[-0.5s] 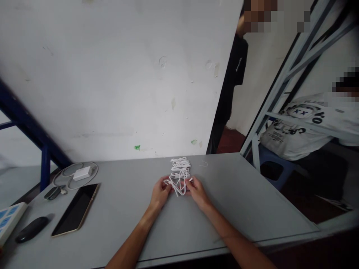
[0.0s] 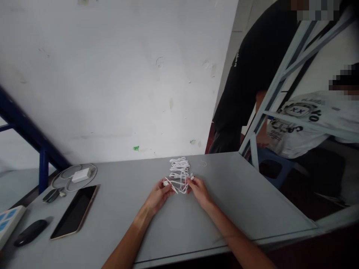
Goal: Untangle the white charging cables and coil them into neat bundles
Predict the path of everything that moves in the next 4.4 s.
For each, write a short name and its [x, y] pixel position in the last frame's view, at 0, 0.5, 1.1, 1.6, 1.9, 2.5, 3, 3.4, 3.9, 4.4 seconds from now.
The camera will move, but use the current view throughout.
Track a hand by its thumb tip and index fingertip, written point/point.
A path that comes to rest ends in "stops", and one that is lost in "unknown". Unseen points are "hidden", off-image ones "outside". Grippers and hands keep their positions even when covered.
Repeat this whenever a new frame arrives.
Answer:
white charging cable: [179, 185] [180, 188] [182, 189] [177, 188] [177, 187] [179, 193] [178, 196] [178, 196] [178, 194] [179, 188]
left hand: [174, 184]/[172, 183] [174, 193]/[167, 196] [159, 193]/[153, 201] [145, 173]/[143, 178] [152, 176]/[151, 173] [168, 187]/[166, 188] [168, 183]/[170, 184] [171, 186]/[171, 190] [170, 186]/[171, 188] [171, 195]/[167, 198]
right hand: [186, 179]/[185, 182] [190, 177]/[192, 184] [216, 168]/[211, 174] [204, 170]/[203, 173] [198, 173]/[196, 175] [191, 179]/[188, 179] [188, 182]/[185, 181] [188, 183]/[186, 181] [189, 182]/[186, 181] [188, 196]/[191, 196]

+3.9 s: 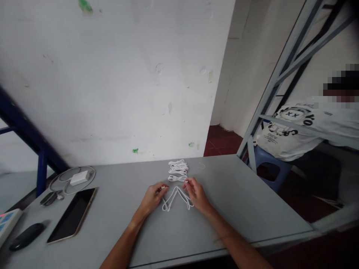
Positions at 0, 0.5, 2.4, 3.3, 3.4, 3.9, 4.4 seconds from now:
white charging cable: [177, 197] [177, 190] [177, 196] [179, 200] [178, 204] [176, 208] [175, 201]
left hand: [169, 189]/[169, 190] [169, 197]/[165, 201] unknown
right hand: [187, 184]/[184, 183] [186, 198]/[189, 198] [216, 178]/[217, 183] [185, 179]/[183, 183] [185, 179]/[183, 182] [179, 190]/[180, 192] [183, 192]/[185, 195]

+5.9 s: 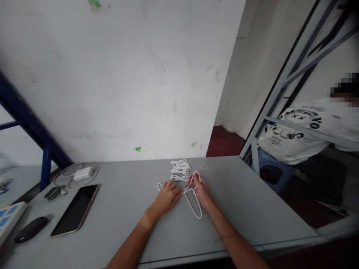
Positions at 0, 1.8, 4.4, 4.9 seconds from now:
white charging cable: [190, 194] [184, 199] [189, 193] [192, 192]

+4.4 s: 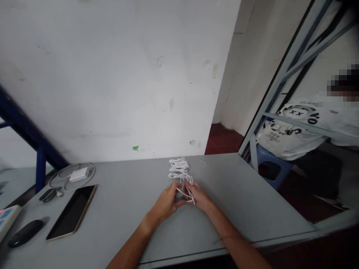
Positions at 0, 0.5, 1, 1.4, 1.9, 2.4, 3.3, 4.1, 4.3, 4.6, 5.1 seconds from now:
white charging cable: [188, 191] [190, 190] [181, 189] [181, 191] [184, 193] [195, 191] [185, 193] [183, 198] [181, 206] [182, 207] [181, 201]
left hand: [187, 203]/[182, 188] [189, 211]/[184, 208] [171, 181]/[169, 194] [170, 181]/[165, 192] [176, 185]/[176, 193] [182, 199]/[183, 205] [168, 183]/[167, 184] [173, 186]/[172, 191] [180, 194]/[178, 202] [184, 200]/[187, 198] [184, 215]/[184, 188]
right hand: [184, 181]/[185, 189] [192, 175]/[192, 184] unknown

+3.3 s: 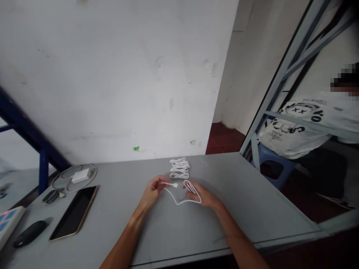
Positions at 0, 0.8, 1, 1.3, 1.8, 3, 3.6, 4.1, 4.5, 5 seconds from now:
white charging cable: [186, 194] [184, 198] [181, 207] [183, 207] [182, 202] [182, 193] [182, 193] [181, 193] [176, 191] [178, 191]
thin white twist tie: [204, 164] [204, 164] [204, 164] [204, 164] [204, 164] [204, 164] [201, 167] [181, 189] hidden hidden
left hand: [169, 183]/[168, 184] [173, 186]/[172, 191] [181, 194]/[179, 202] [185, 201]/[188, 198] [185, 215]/[185, 188] [178, 196]/[181, 189] [178, 195]/[180, 190] [179, 197]/[180, 193] [180, 194]/[179, 192] [178, 186]/[176, 188]
right hand: [188, 196]/[185, 190] [187, 179]/[179, 193] [181, 187]/[177, 201] [183, 181]/[175, 197] [178, 194]/[174, 190] [189, 183]/[185, 183] [200, 170]/[199, 173] [180, 189]/[182, 191] [178, 188]/[180, 193] [180, 188]/[176, 186]

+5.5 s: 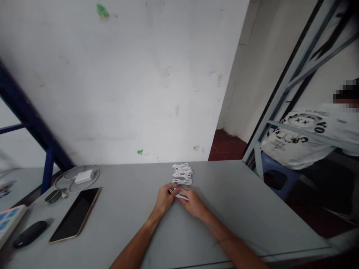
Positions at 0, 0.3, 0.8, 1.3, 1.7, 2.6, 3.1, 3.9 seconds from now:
white charging cable: [179, 195] [181, 194] [179, 191] [178, 188] [178, 186] [180, 188] [178, 190] [183, 192]
left hand: [180, 189]/[180, 190] [181, 194]/[181, 190] [182, 186]/[179, 184] [185, 188]/[179, 201] [182, 188]/[178, 199] [179, 187]/[179, 190] [181, 186]/[176, 192] [181, 195]/[182, 187]
right hand: [178, 199]/[174, 191] [181, 197]/[176, 193] [181, 194]/[181, 201] [183, 194]/[177, 192] [181, 193]/[179, 198] [184, 191]/[183, 194] [178, 198]/[178, 201] unknown

